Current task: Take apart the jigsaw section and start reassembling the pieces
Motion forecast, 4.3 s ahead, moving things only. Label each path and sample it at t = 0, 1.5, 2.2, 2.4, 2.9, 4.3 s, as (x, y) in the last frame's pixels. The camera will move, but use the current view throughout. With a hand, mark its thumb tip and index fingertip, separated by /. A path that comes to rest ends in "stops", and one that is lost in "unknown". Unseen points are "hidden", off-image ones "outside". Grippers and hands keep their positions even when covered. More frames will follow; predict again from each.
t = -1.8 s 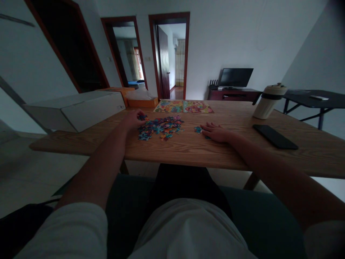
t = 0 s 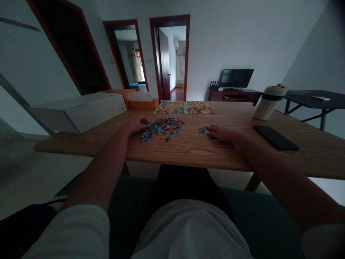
orange puzzle piece: hidden hidden (164, 119) (160, 113) (152, 110) (160, 114)
left hand: (149, 127)/(148, 125) (165, 129)/(167, 122) (164, 124)/(166, 120) (160, 116)/(159, 116) (154, 110)/(150, 106) (160, 115)/(160, 117)

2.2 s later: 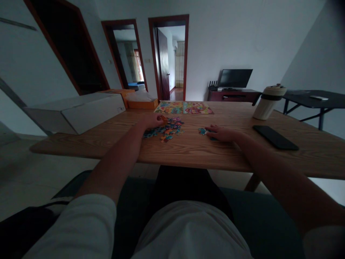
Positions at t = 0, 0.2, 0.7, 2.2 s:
orange puzzle piece: (164, 119) (159, 114) (151, 110) (159, 115)
left hand: (163, 124)/(166, 121) (159, 117)/(159, 117) (153, 111)/(149, 106) (160, 115)/(159, 117)

